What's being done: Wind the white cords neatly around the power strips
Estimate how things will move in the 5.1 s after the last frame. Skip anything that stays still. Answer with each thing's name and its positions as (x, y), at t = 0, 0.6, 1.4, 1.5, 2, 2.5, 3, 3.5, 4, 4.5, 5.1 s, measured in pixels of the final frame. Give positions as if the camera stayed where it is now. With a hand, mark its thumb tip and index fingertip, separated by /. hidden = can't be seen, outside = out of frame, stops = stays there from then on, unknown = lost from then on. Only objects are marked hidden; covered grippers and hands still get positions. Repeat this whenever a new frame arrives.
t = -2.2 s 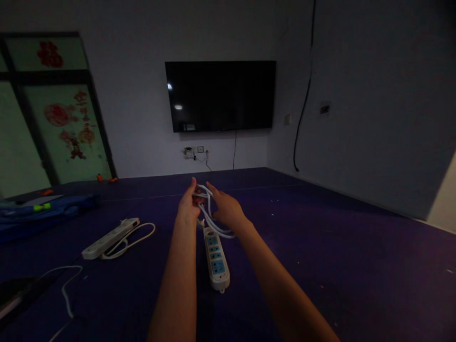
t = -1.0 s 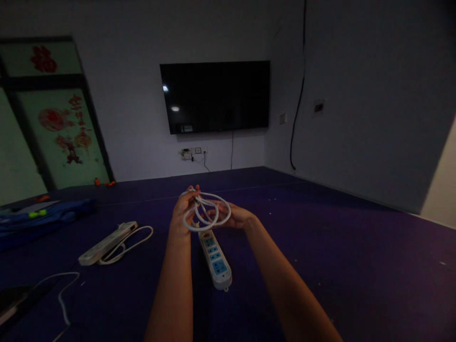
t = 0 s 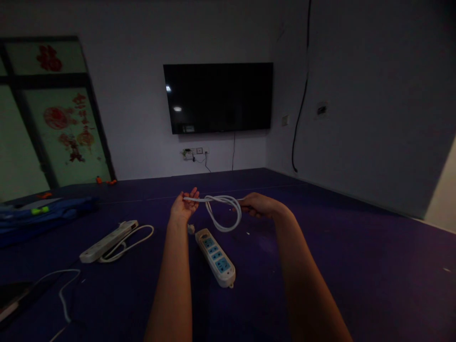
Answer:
left hand: (185, 194)/(186, 198) (193, 186)/(185, 200) (206, 204)/(208, 197) (209, 203)/(209, 196) (233, 206)/(225, 187) (218, 211)/(215, 204) (203, 193)/(200, 199) (198, 218)/(197, 219) (180, 214)/(179, 214) (211, 214)/(200, 221) (242, 264)/(209, 235)
right hand: (231, 203)/(243, 211) (227, 182)/(244, 195) (248, 171)/(248, 176) (248, 171)/(246, 176) (240, 169)/(239, 175) (247, 162)/(245, 167) (227, 180)/(225, 178) (222, 223)/(219, 229) (210, 242)/(219, 242) (219, 232)/(221, 236) (218, 232)/(224, 243)

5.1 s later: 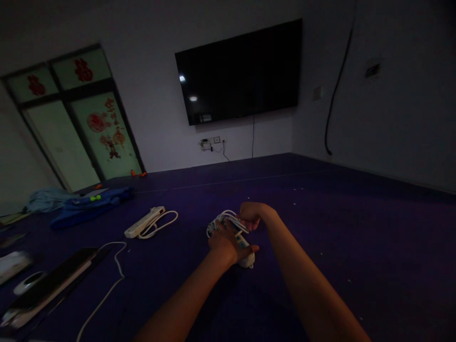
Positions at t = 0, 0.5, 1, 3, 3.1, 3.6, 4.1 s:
white power strip with blue sockets and white cord: (232, 237) (230, 237) (227, 237) (179, 220) (178, 220) (172, 218) (172, 218)
left hand: (260, 249)/(227, 221) (250, 255)/(230, 227) (234, 247)/(224, 226) (182, 222)/(179, 219) (180, 220)/(178, 217) (202, 184)/(198, 202) (209, 178)/(212, 173)
right hand: (236, 219)/(242, 229) (237, 217)/(241, 226) (235, 213)/(241, 223) (237, 208)/(241, 216) (237, 208)/(241, 215) (232, 194)/(241, 204) (236, 176)/(230, 181)

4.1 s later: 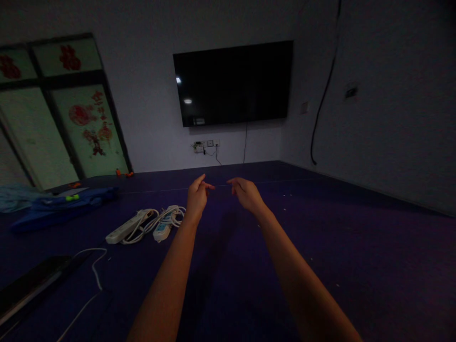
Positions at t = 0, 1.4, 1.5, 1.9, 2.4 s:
left hand: (205, 180)/(207, 176) (176, 174)/(189, 172) (159, 175)/(161, 184) (135, 190)/(142, 198) (179, 219)/(165, 216)
right hand: (232, 180)/(226, 185) (233, 183)/(233, 188) (241, 178)/(246, 190) (271, 163)/(273, 184) (264, 165)/(251, 179)

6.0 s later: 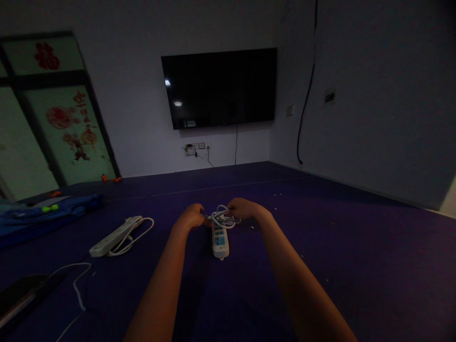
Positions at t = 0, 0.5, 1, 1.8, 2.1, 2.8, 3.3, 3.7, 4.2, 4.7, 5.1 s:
white power strip with blue sockets and white cord: (219, 235) (223, 235) (223, 233) (223, 233) (222, 241) (221, 256) stops
left hand: (211, 227)/(205, 212) (195, 216)/(193, 204) (203, 206)/(198, 198) (196, 204)/(199, 201) (188, 199)/(186, 200) (189, 192)/(187, 193) (189, 193)/(188, 194) (199, 197)/(197, 196) (198, 198)/(201, 189) (201, 202)/(205, 192) (201, 201)/(202, 196)
right hand: (228, 216)/(230, 222) (219, 205)/(225, 213) (219, 198)/(219, 205) (222, 209)/(227, 215) (219, 236)/(231, 238) (209, 207)/(211, 209) (219, 188)/(225, 198) (222, 192)/(230, 199) (222, 193)/(228, 201) (222, 197)/(222, 204) (224, 195)/(223, 202)

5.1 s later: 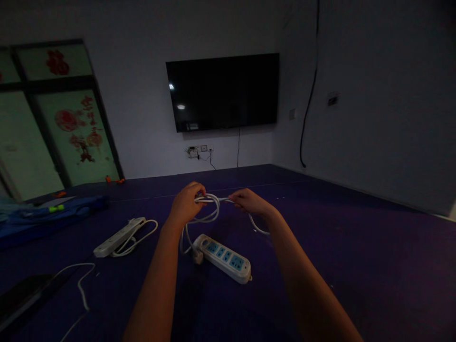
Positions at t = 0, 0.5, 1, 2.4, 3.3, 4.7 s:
left hand: (204, 203)/(205, 198) (204, 200)/(207, 197) (214, 206)/(213, 199) (214, 206)/(218, 202) (187, 197)/(185, 189) (156, 174)/(157, 177)
right hand: (227, 198)/(226, 205) (227, 200)/(233, 206) (226, 200)/(235, 205) (219, 213)/(219, 213) (226, 218)/(222, 213) (215, 232)/(218, 235)

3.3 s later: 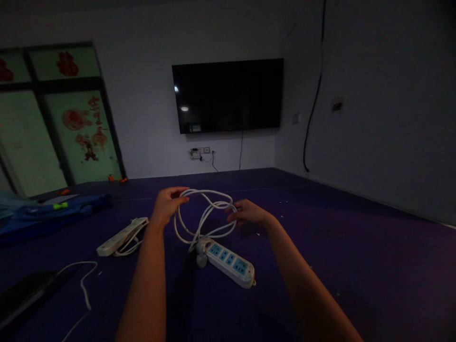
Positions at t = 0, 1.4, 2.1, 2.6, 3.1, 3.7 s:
left hand: (191, 199)/(189, 190) (161, 175)/(162, 178) (190, 179)/(195, 184) (220, 199)/(219, 191) (226, 231)/(228, 228) (204, 193)/(206, 194)
right hand: (229, 220)/(225, 216) (218, 235)/(220, 238) (230, 188)/(232, 190) (242, 181)/(242, 183) (259, 178)/(258, 181) (247, 182)/(245, 184)

